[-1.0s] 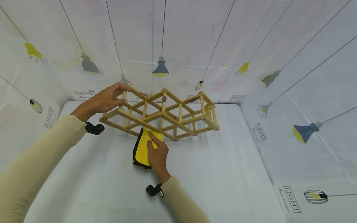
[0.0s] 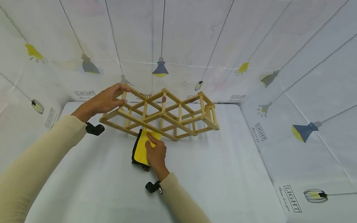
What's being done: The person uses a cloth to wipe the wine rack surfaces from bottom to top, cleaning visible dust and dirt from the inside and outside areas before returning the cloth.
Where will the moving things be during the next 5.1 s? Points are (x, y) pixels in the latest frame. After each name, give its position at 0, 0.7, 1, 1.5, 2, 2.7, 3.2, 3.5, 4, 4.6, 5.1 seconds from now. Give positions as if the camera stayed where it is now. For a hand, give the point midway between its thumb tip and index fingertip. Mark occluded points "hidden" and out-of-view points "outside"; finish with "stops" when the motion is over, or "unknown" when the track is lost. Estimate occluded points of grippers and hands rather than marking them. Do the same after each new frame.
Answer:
yellow cloth with black trim: (144, 148) (151, 142) (163, 146) (157, 146) (171, 152) (178, 153) (167, 149) (179, 153) (173, 143) (155, 148) (170, 153)
right hand: (151, 136) (158, 131) (168, 135) (162, 135) (176, 140) (183, 142) (175, 138) (184, 142) (179, 131) (160, 137) (174, 142)

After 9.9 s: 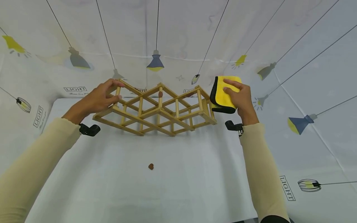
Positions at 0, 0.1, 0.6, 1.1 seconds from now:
yellow cloth with black trim: (225, 94) (220, 91) (216, 98) (216, 93)
right hand: (225, 86) (223, 81) (217, 88) (215, 85)

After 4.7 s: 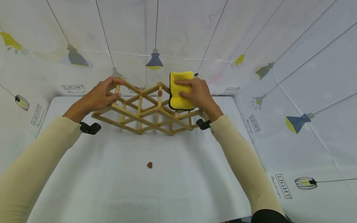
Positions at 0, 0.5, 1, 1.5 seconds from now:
yellow cloth with black trim: (181, 90) (178, 100) (177, 103) (176, 102)
right hand: (180, 91) (179, 102) stops

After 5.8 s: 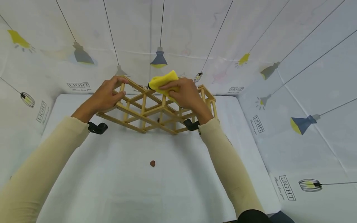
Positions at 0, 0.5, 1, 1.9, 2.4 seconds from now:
yellow cloth with black trim: (166, 85) (171, 79) (162, 88) (163, 86) (154, 66)
right hand: (170, 90) (171, 79) (165, 85) (165, 82) (160, 61)

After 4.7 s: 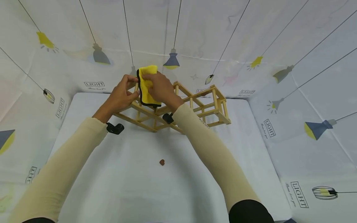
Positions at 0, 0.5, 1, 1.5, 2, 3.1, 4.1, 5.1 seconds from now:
yellow cloth with black trim: (148, 85) (147, 82) (165, 71) (159, 94) (156, 97) (154, 88) (156, 76) (147, 94)
left hand: (144, 87) (144, 87) (146, 88) (146, 87) (146, 88) (146, 87) (144, 89) (142, 94)
right hand: (153, 84) (153, 82) (167, 70) (161, 90) (162, 93) (160, 90) (162, 76) (150, 94)

